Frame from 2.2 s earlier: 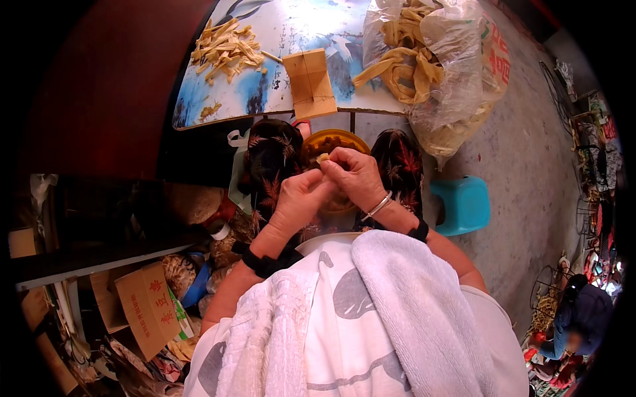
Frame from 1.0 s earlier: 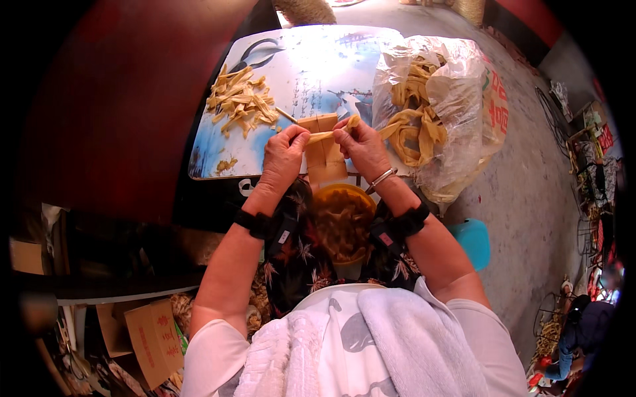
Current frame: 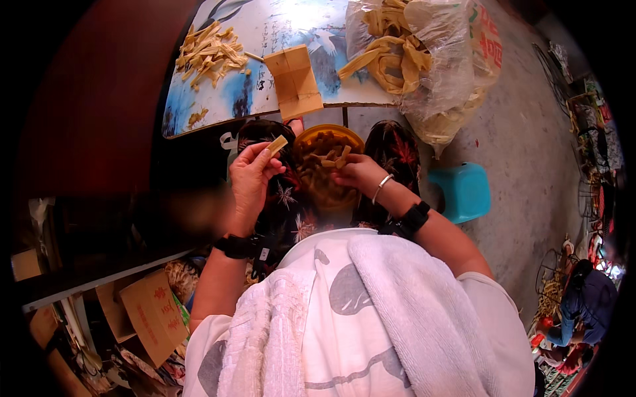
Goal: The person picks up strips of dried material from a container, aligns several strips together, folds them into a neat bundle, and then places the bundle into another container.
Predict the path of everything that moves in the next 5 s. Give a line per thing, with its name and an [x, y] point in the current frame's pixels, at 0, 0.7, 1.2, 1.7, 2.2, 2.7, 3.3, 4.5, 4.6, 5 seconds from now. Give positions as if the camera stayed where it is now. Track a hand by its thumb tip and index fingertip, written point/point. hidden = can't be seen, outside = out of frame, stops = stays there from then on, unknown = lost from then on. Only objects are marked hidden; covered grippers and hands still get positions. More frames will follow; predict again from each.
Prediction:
short flat tan strip piece: [276, 145] [249, 101] hidden hidden hidden hidden hidden hidden hidden hidden
small knotted tan strip: hidden hidden hidden hidden hidden [334, 160] [327, 166] [297, 77] stops
left hand: [267, 147]/[271, 141] [233, 105]/[237, 103] [241, 122]/[249, 116] [259, 145]/[260, 138] [257, 145]/[258, 138] [262, 144]/[264, 138] [309, 163]/[306, 158] [280, 82]/[280, 76] [285, 79]/[285, 74] [291, 78]/[291, 77]
right hand: [340, 168]/[332, 160] [343, 183]/[334, 177] [361, 136]/[359, 134] [340, 154]/[336, 150] [321, 148]/[323, 141] [339, 150]/[336, 158] [340, 139]/[334, 144] [303, 78]/[307, 75] stops

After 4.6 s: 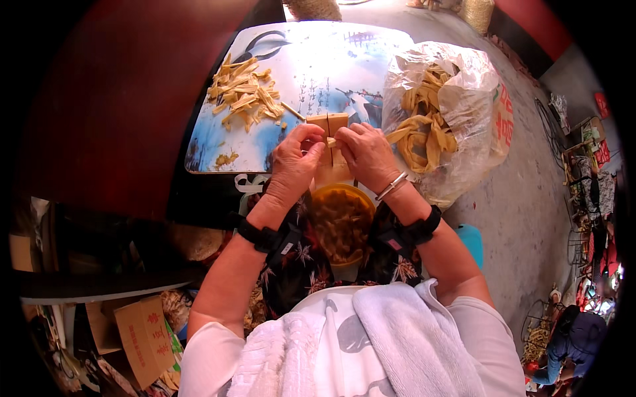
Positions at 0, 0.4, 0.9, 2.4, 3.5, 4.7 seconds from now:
long tan dried strip: [399, 135] [399, 135] [399, 135] [399, 135] [399, 135] [382, 157]
left hand: [320, 141]/[321, 136] [325, 140]/[325, 140] [328, 139]/[327, 141] [321, 142]/[319, 135] [324, 139]/[324, 140] [307, 217]/[314, 213]
right hand: [338, 143]/[342, 142] [337, 142]/[342, 141] [334, 145]/[339, 144] [339, 142]/[343, 142] [339, 144]/[344, 143] [392, 155]/[388, 147]

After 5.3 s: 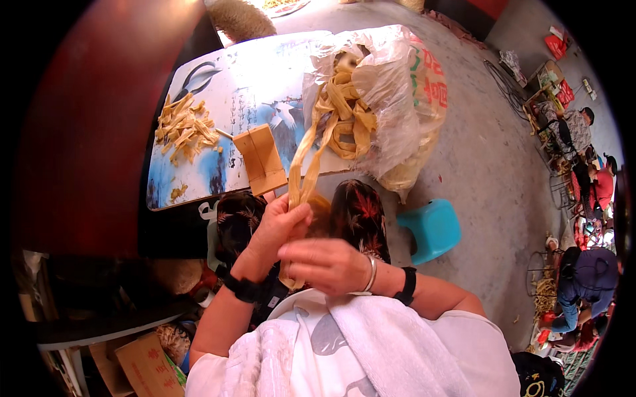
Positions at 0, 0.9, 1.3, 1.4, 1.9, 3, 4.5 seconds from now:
long tan dried strip: [297, 194] [297, 218] [315, 214] [321, 215] [293, 235] [301, 242] [291, 239]
left hand: [306, 208]/[313, 196] [289, 192]/[310, 191] [309, 232]/[316, 225] [311, 245]/[317, 237] [290, 206]/[302, 206] [292, 246]/[293, 237] [276, 237]/[277, 239]
right hand: [306, 264]/[297, 259] [301, 282]/[292, 276] [326, 196]/[310, 193] [326, 184]/[312, 184] [304, 261]/[302, 262] [304, 240]/[302, 235] [309, 238]/[306, 236]

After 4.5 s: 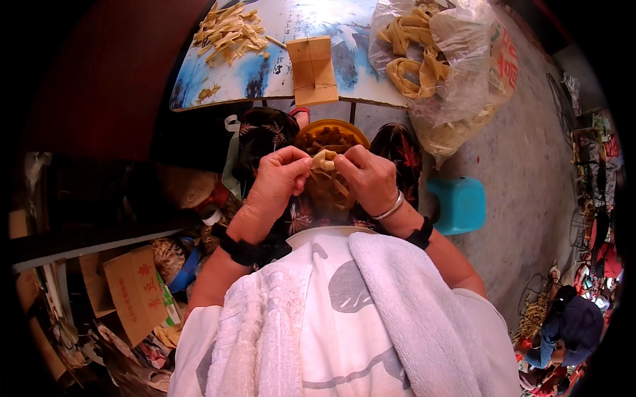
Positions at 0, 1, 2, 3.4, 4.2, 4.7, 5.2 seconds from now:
long tan dried strip: [324, 164] [331, 165] [307, 66] [291, 113] [292, 111] [290, 122] [298, 133]
small tan strip knot: hidden hidden hidden [317, 64] [316, 63] [337, 69] [342, 82]
left hand: [308, 157]/[309, 160] [321, 170]/[325, 171] [297, 69]/[294, 71] [307, 64]/[307, 66] [309, 61]/[309, 63] [300, 74]/[301, 72] [313, 86]/[313, 86]
right hand: [345, 168]/[343, 163] [319, 170]/[330, 158] [334, 58]/[338, 59] [320, 68]/[327, 68] [319, 65]/[323, 63] [337, 69]/[337, 73] [335, 79]/[333, 82]

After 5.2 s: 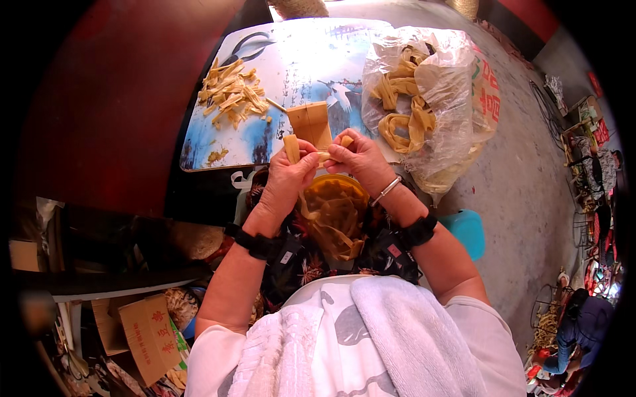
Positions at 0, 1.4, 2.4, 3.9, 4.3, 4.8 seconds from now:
long tan dried strip: [303, 197] [320, 248] [320, 237] [331, 226] stops
small tan strip knot: [339, 146] [339, 201] hidden hidden hidden hidden
left hand: [313, 151]/[314, 151] [324, 210]/[327, 206] [323, 216]/[336, 208] [330, 222]/[336, 216] [323, 224]/[331, 212] [318, 222]/[328, 209]
right hand: [333, 143]/[331, 146] [339, 200]/[334, 202] [341, 206]/[326, 212] [331, 234]/[332, 229] [336, 211]/[335, 213] [331, 219]/[323, 218]

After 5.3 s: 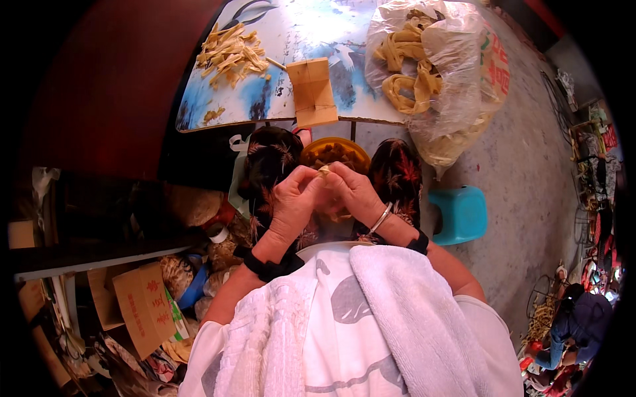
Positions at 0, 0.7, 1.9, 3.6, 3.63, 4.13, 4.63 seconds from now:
long tan dried strip: [326, 184] [326, 170] [337, 185] [329, 200] [329, 193] [334, 165] [309, 85]
left hand: [319, 178]/[318, 179] [325, 181]/[328, 168] [334, 189]/[334, 196] [328, 171]/[328, 168] [330, 170]/[330, 165] [323, 169]/[323, 177] [294, 86]/[295, 90]
right hand: [331, 174]/[326, 176] [335, 165]/[336, 160] [338, 161]/[338, 165] [326, 186]/[327, 190] [329, 184]/[328, 186] [340, 154]/[343, 156] [330, 76]/[334, 78]

